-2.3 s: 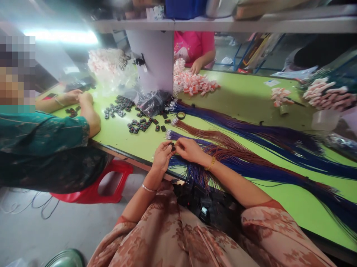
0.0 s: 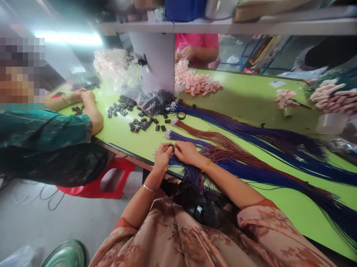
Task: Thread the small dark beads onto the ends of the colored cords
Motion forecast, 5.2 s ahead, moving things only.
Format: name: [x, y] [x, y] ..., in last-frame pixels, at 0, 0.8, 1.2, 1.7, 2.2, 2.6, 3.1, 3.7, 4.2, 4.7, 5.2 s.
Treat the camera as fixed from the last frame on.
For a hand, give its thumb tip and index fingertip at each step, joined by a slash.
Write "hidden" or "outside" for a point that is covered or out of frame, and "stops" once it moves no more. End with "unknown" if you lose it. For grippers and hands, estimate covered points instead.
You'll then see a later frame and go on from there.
small black bead: hidden hidden hidden hidden hidden hidden hidden hidden [152, 137] [167, 143] [171, 147]
purple cord: hidden [170, 126] [176, 144] [176, 148] [177, 149] hidden hidden hidden hidden hidden hidden
left hand: [174, 147]/[170, 145] [173, 147]/[171, 145] [172, 146]/[170, 144] [172, 146]/[171, 144] [174, 148]/[172, 145] [183, 159]/[185, 154] [219, 180]/[217, 177] [159, 132]/[166, 128] [151, 137]/[153, 136] [167, 144]/[166, 140] [171, 146]/[171, 142]
right hand: [175, 147]/[176, 148] [172, 126]/[172, 128] [177, 143]/[178, 146] [178, 147]/[180, 151] [177, 149]/[177, 152] [177, 147]/[180, 149] [176, 146]/[176, 143] [175, 145]/[176, 142] [178, 143]/[178, 144] [178, 147]/[178, 149] [176, 148]/[179, 151]

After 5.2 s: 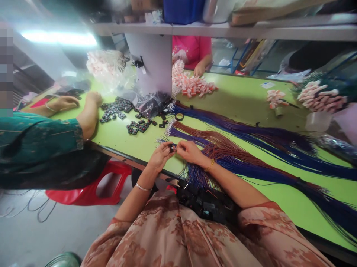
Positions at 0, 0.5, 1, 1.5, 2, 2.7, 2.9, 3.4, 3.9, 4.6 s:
brown cord: hidden hidden hidden hidden [177, 131] [179, 148] [179, 148] [177, 149] [177, 145] hidden
right hand: [177, 149]/[179, 152] [177, 151]/[179, 153] [176, 153]/[176, 156] [182, 135]/[182, 135] [178, 133]/[178, 134] [180, 149]/[182, 151] [180, 149]/[181, 151] [179, 150]/[180, 153] [178, 143]/[178, 146] [183, 127]/[183, 127]

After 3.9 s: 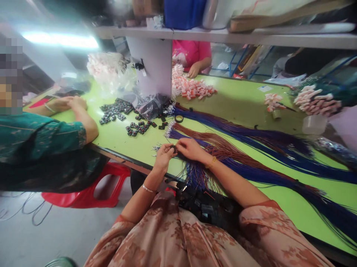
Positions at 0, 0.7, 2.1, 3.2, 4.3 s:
purple cord: hidden [181, 129] [178, 145] hidden hidden
left hand: [176, 148]/[173, 146] [175, 148]/[172, 146] [173, 148]/[171, 145] [179, 158]/[179, 153] [157, 130]/[159, 126]
right hand: [178, 145]/[177, 148] [182, 128]/[182, 128] [179, 146]/[181, 149] [178, 145]/[179, 149] [169, 136]/[169, 136]

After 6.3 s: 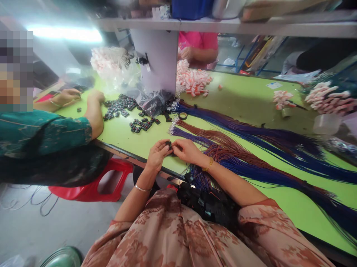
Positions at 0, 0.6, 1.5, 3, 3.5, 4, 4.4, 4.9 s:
purple cord: hidden hidden hidden [179, 125] [177, 123] [178, 141] [178, 143] [179, 144]
right hand: [174, 148]/[174, 152] [184, 132]/[184, 133] [175, 143]/[177, 144] [181, 126]/[181, 128] [179, 124]/[178, 125] [179, 142]/[181, 144] [178, 143]/[182, 146] [179, 144]/[182, 148]

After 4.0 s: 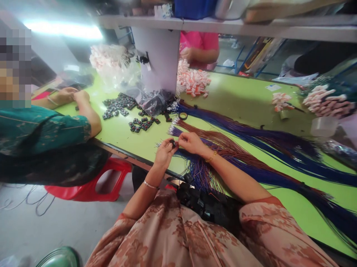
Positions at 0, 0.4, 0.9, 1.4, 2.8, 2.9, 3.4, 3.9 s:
small black bead: hidden hidden hidden hidden hidden [150, 135] [169, 148] [172, 152]
right hand: [178, 142]/[181, 145] [178, 144]/[182, 146] [179, 144]/[182, 148] [179, 146]/[180, 149] [176, 146]/[176, 147] [176, 147]/[176, 148] [177, 151]/[177, 152] [176, 153]/[176, 154]

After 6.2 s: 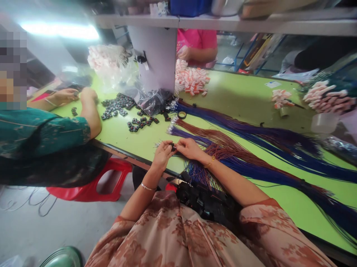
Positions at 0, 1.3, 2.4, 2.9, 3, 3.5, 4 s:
purple cord: hidden [182, 123] [177, 146] [178, 147] [179, 148] hidden hidden
left hand: [174, 146]/[171, 143] [175, 145]/[172, 144] [174, 146]/[172, 144] [176, 147]/[173, 145] [177, 149]/[175, 147] [218, 196]/[222, 188] [137, 131]/[139, 131]
right hand: [177, 147]/[181, 151] [184, 123]/[183, 125] [177, 147]/[180, 149] [178, 149]/[179, 151] [179, 146]/[180, 149] [173, 149]/[173, 149] [173, 148]/[174, 149]

